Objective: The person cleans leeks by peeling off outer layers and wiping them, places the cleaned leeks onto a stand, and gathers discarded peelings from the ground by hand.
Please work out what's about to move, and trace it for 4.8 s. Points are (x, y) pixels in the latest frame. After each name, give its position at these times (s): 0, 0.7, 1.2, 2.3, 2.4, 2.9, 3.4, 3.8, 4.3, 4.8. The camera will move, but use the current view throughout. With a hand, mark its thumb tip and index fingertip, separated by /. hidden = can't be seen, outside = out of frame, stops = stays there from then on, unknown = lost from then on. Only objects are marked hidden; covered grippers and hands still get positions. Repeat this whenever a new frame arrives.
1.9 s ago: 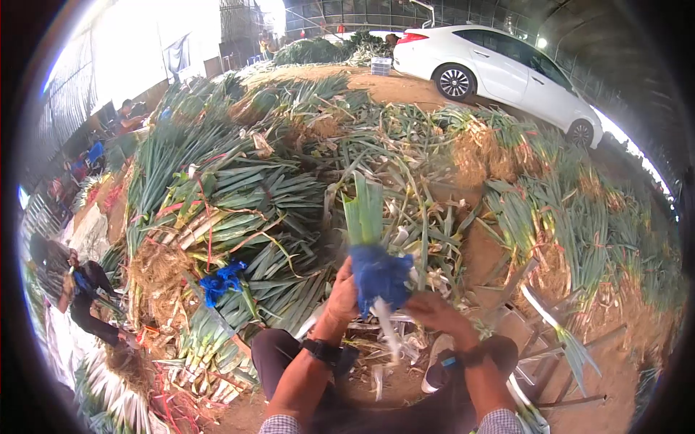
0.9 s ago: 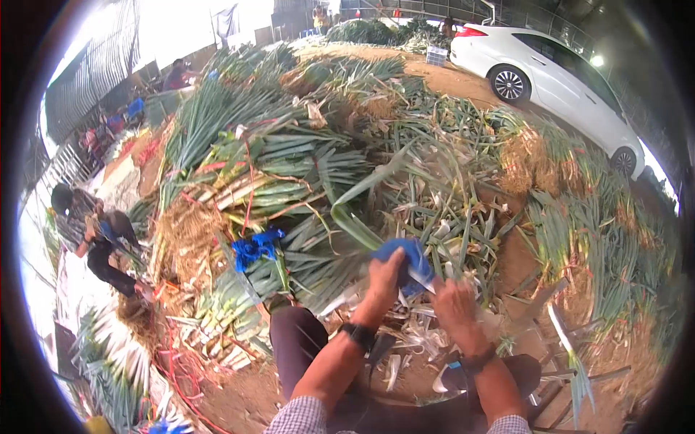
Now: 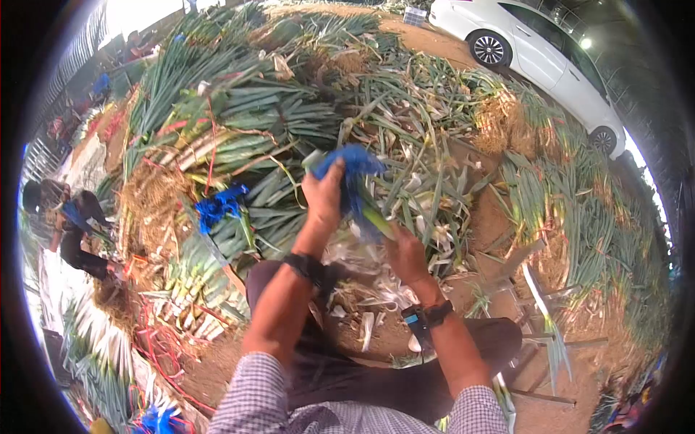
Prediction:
leek with white stalk and trimmed green leaves: (367, 212) (423, 221) (465, 206) (446, 198) (446, 200) (447, 204) (449, 202) (457, 198) (455, 219) (452, 217)
blue mesh wiping cloth: (350, 179) (401, 240) (357, 267) (255, 190) stops
left hand: (346, 162)/(347, 159) (404, 237)/(412, 232) (360, 256)/(365, 249) (397, 280)/(398, 276) (398, 286)/(399, 282) (409, 296)/(408, 292) (413, 295)/(412, 292) (398, 275)/(400, 266) (402, 285)/(401, 282) (403, 277)/(398, 273)
right hand: (388, 241)/(391, 223) (424, 211)/(419, 210) (478, 184)/(473, 188) (453, 178)/(450, 182) (451, 179)/(448, 184) (452, 182)/(446, 189) (454, 182)/(449, 188) (469, 181)/(455, 181) (461, 186)/(453, 192) (455, 188)/(451, 191)

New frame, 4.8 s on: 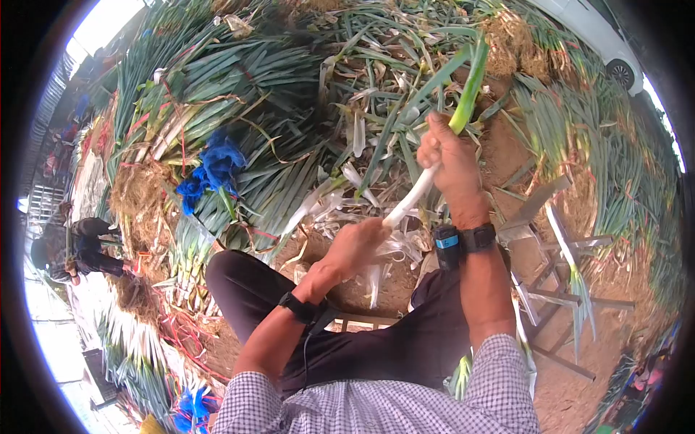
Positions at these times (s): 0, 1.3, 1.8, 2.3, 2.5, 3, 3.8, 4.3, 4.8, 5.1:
leek with white stalk and trimmed green leaves: (440, 154) (454, 154) (456, 144) (454, 155) (450, 154) (460, 148) (460, 152) (459, 147) (456, 164) (450, 164)
left hand: (386, 235)/(382, 230) (354, 225)/(361, 232) (378, 239)/(379, 232) (378, 251)/(377, 239) (378, 248)/(376, 235) (376, 252)/(383, 248) (373, 254)/(386, 252) (380, 245)/(385, 243) (384, 243)/(385, 245) (380, 249)/(385, 253)
right hand: (436, 114)/(432, 119) (466, 108)/(450, 112) (460, 107)/(451, 111) (465, 111)/(451, 116) (462, 110)/(447, 114) (472, 109)/(459, 117) (471, 108)/(460, 118) (464, 112)/(455, 116) (469, 121)/(462, 125) (465, 117)/(453, 123)

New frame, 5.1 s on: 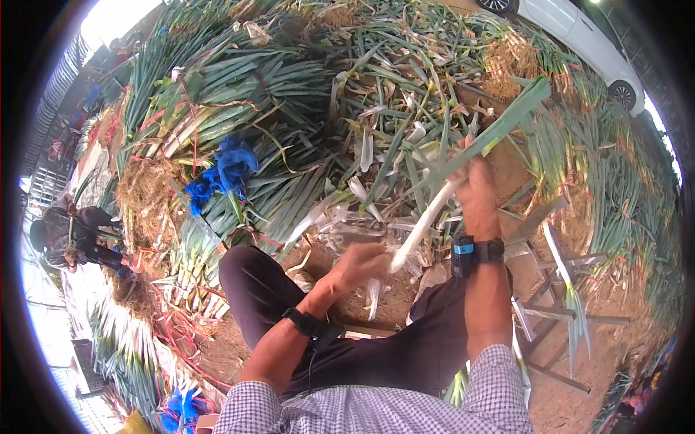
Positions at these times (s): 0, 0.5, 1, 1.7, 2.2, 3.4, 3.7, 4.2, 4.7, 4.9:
leek with white stalk and trimmed green leaves: (456, 180) (451, 174) (439, 170) (439, 168) (443, 173) (432, 169) (421, 167) (425, 166) (432, 168) (431, 168)
left hand: (387, 257)/(391, 262) (353, 246)/(352, 235) (381, 246)/(383, 243) (386, 242)/(385, 240) (365, 237)/(365, 246) (377, 248)/(373, 245) (378, 250)/(373, 248) stops
right hand: (471, 138)/(459, 143) (460, 139)/(453, 144) (438, 141)/(436, 143) (434, 142)/(433, 144) (442, 139)/(441, 144) (428, 143)/(421, 149) (409, 148)/(404, 154) (415, 146)/(408, 151) (428, 141)/(420, 147) (425, 141)/(418, 149)

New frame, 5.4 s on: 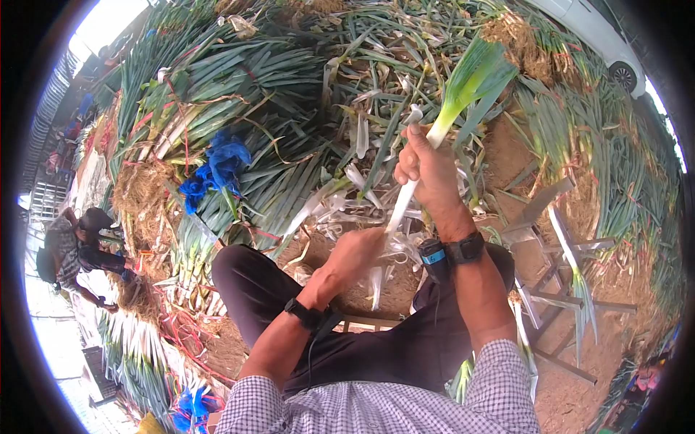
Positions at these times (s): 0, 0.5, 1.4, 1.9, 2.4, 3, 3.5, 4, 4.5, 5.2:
leek with white stalk and trimmed green leaves: (426, 152) (431, 157) (429, 156) (431, 157) (434, 157) (445, 155) (455, 162) (437, 160) (438, 157) (443, 157)
left hand: (379, 245)/(378, 242) (380, 240)/(377, 243) (387, 263)/(386, 256) (385, 264)/(386, 251) (387, 257)/(391, 255) (384, 242)/(386, 243) (381, 236)/(384, 237) (379, 243)/(378, 242) (384, 244)/(384, 234) (381, 244)/(384, 242)
right hand: (415, 127)/(407, 134) (431, 121)/(415, 130) (418, 125)/(413, 136) (423, 123)/(418, 133) (426, 122)/(420, 132) (450, 114)/(439, 122) (461, 115)/(454, 123) (430, 120)/(431, 132) (433, 118)/(434, 136) (439, 116)/(439, 130)

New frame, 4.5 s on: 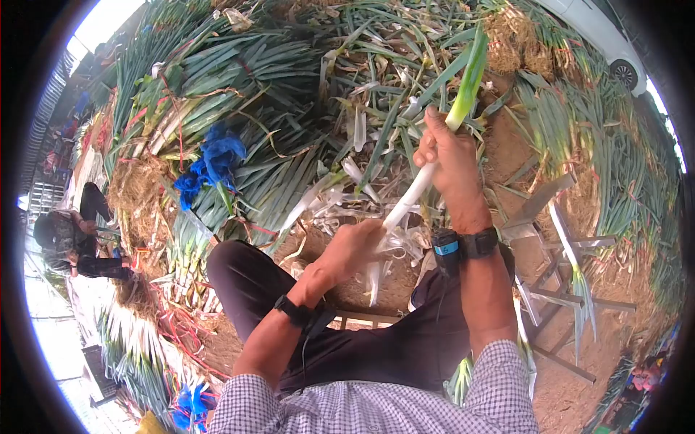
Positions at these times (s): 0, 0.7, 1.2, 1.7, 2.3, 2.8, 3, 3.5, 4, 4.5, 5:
leek with white stalk and trimmed green leaves: (438, 150) (443, 150) (444, 151) (463, 142) (484, 144) (462, 141) (462, 143) (462, 142) (469, 140) (486, 142) (483, 137)
left hand: (381, 241)/(381, 230) (378, 241)/(381, 238) (378, 244)/(384, 242) (369, 226)/(376, 228) (377, 226)/(388, 231) (369, 215)/(368, 215) (366, 210)/(372, 220) (376, 225)/(373, 221) (372, 227)/(380, 225) (374, 243)/(372, 222) (366, 217)/(378, 218)
right hand: (432, 110)/(433, 128) (439, 108)/(439, 122) (441, 107)/(439, 120) (463, 113)/(451, 102) (490, 108)/(480, 95) (489, 102)/(470, 112) (496, 102)/(476, 108) (470, 101)/(455, 107) (481, 99)/(458, 93) (514, 105)/(502, 106) (497, 104)/(490, 114)

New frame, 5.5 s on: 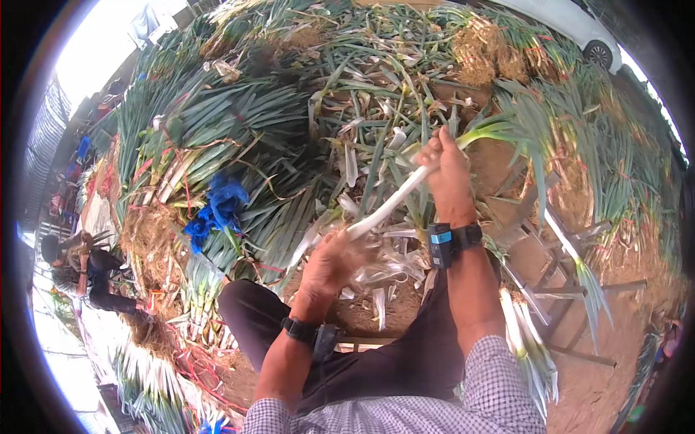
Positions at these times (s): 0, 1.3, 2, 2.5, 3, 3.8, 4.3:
leek with white stalk and trimmed green leaves: (432, 163) (153, 328) outside hidden hidden hidden hidden
bunch of leek peelings: (386, 264) (386, 264) (386, 264) (386, 264) (386, 264) (334, 230) (361, 143)
left hand: (340, 233)/(353, 227) (205, 395)/(206, 387) (223, 408)/(225, 410) (181, 300)/(179, 290) (290, 195)/(292, 186) (280, 192)/(279, 180) (302, 189)/(301, 176)
right hand: (446, 126)/(440, 136) (133, 283)/(141, 284) (159, 284)/(164, 268) (309, 173)/(315, 166) (375, 308)/(380, 306) (327, 257)/(324, 241) (391, 134)/(400, 122)

